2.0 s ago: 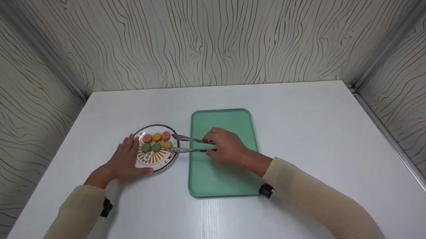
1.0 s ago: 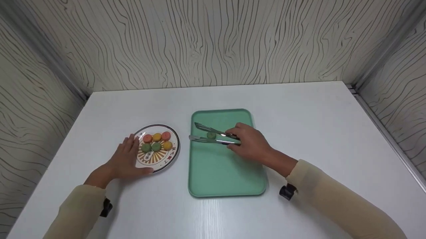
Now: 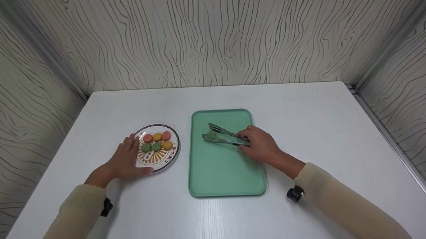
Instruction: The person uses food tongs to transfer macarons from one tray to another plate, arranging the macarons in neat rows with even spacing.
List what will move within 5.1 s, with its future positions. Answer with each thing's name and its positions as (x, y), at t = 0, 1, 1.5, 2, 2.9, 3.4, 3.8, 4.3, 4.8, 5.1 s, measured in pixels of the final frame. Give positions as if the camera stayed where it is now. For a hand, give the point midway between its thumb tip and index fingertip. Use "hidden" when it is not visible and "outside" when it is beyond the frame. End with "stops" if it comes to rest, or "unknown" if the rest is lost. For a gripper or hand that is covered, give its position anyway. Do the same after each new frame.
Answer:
metal food tongs: (231, 138) (230, 138) (230, 138) (227, 138) (223, 136) (215, 135) (206, 137) (195, 142) (184, 147) (176, 151)
green macaron: (212, 135) (212, 135) (212, 135) (209, 134) (203, 132) (195, 131) (186, 134) (174, 140) (162, 145) (155, 149)
right hand: (243, 147) (241, 149) (241, 148) (239, 148) (234, 145) (227, 145) (218, 147) (206, 151) (198, 156) (190, 159)

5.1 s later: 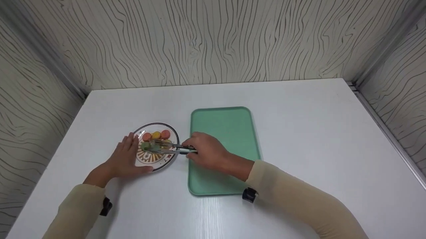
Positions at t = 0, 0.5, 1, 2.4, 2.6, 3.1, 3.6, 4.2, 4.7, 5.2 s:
metal food tongs: (176, 149) (170, 153) (170, 155) (172, 156) (169, 156) (169, 156) (177, 154) (185, 153) (194, 150) (211, 142)
green macaron: (154, 147) (150, 152) (150, 155) (148, 155) (146, 155) stops
right hand: (190, 157) (183, 161) (183, 163) (187, 164) (184, 163) (184, 163) (193, 162) (201, 161) (209, 158) (224, 151)

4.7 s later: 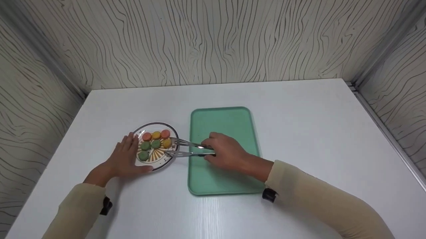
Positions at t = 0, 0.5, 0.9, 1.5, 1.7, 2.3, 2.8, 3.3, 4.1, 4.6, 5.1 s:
metal food tongs: (194, 149) (211, 141) (226, 139) (250, 134) (257, 134) (278, 133) (291, 131) (301, 130) (301, 132) (303, 140) (299, 143)
right hand: (209, 158) (224, 151) (238, 148) (261, 144) (267, 144) (288, 144) (303, 143) (311, 142) (311, 144) (307, 146) (302, 144)

